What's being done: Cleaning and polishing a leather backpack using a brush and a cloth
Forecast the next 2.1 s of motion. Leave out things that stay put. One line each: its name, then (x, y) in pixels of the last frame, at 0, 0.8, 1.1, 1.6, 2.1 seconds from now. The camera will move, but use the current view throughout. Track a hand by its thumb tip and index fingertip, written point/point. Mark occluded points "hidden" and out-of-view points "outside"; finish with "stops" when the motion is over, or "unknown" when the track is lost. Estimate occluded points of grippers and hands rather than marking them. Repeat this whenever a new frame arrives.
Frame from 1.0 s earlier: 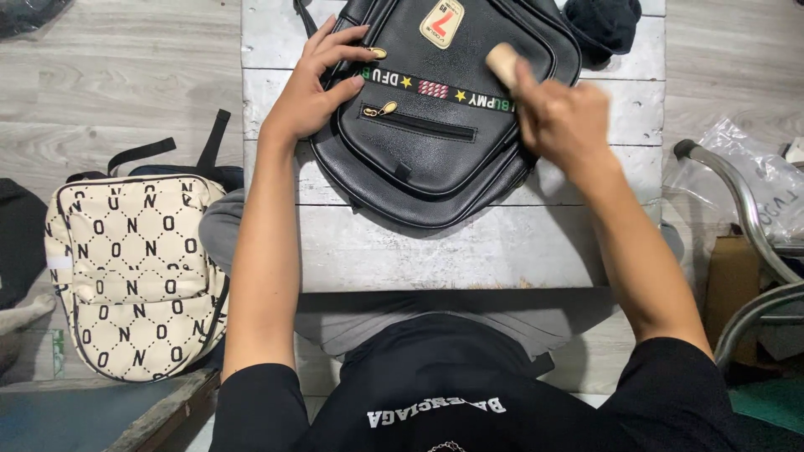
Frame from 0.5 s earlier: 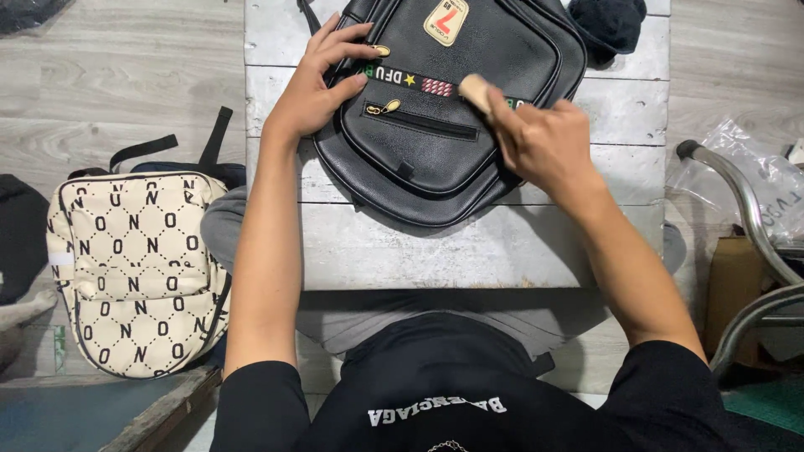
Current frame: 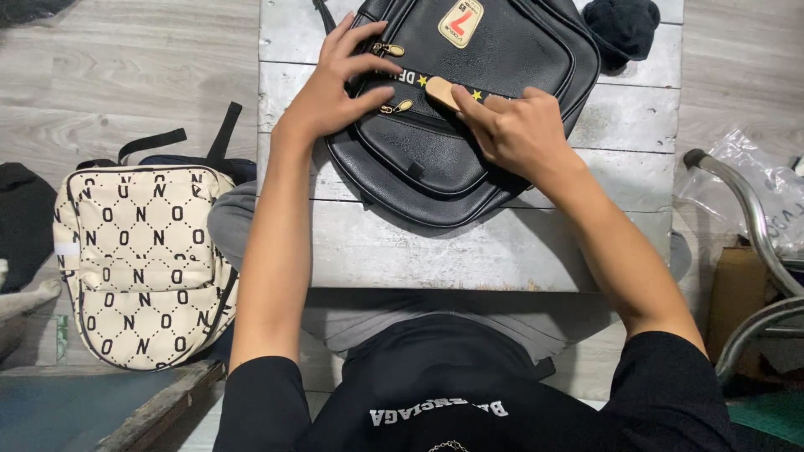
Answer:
small wooden brush: (448, 95) (415, 104) (401, 98) (442, 41) (435, 34)
left hand: (392, 94)/(398, 76) (365, 50)/(374, 28) (369, 55)/(379, 42) stops
right hand: (463, 123)/(448, 96) (440, 117)/(420, 91) (424, 111)/(408, 85) (450, 73)/(446, 42) (456, 55)/(443, 30)

